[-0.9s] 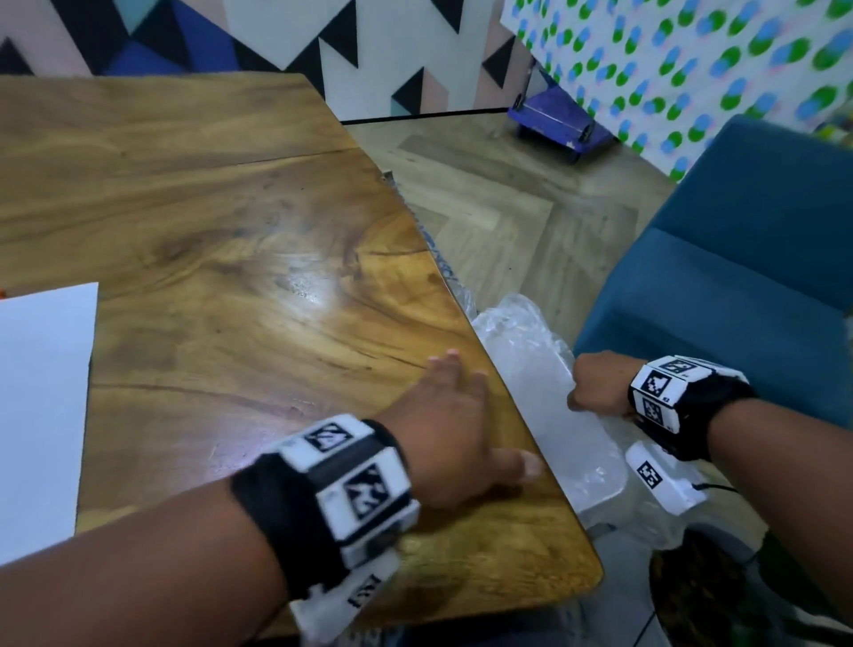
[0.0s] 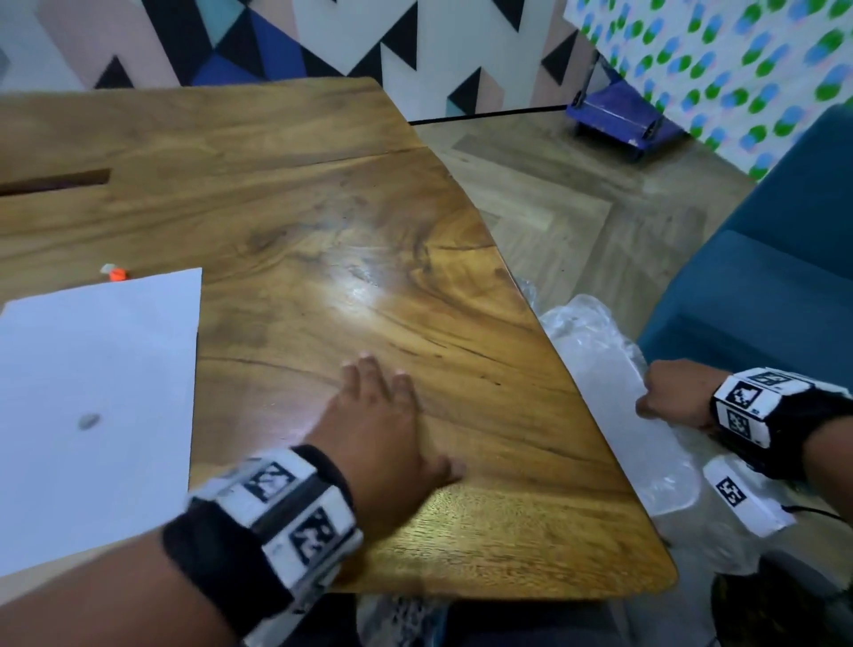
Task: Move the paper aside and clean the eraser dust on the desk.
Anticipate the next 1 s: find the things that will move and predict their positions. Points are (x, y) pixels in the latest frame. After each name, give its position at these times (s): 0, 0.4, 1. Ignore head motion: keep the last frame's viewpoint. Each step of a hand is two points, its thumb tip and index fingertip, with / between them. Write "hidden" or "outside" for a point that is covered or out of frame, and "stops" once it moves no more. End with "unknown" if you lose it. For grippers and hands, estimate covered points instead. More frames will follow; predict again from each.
left hand: (465, 462)/(409, 362) (454, 419)/(399, 337) (570, 447)/(496, 352)

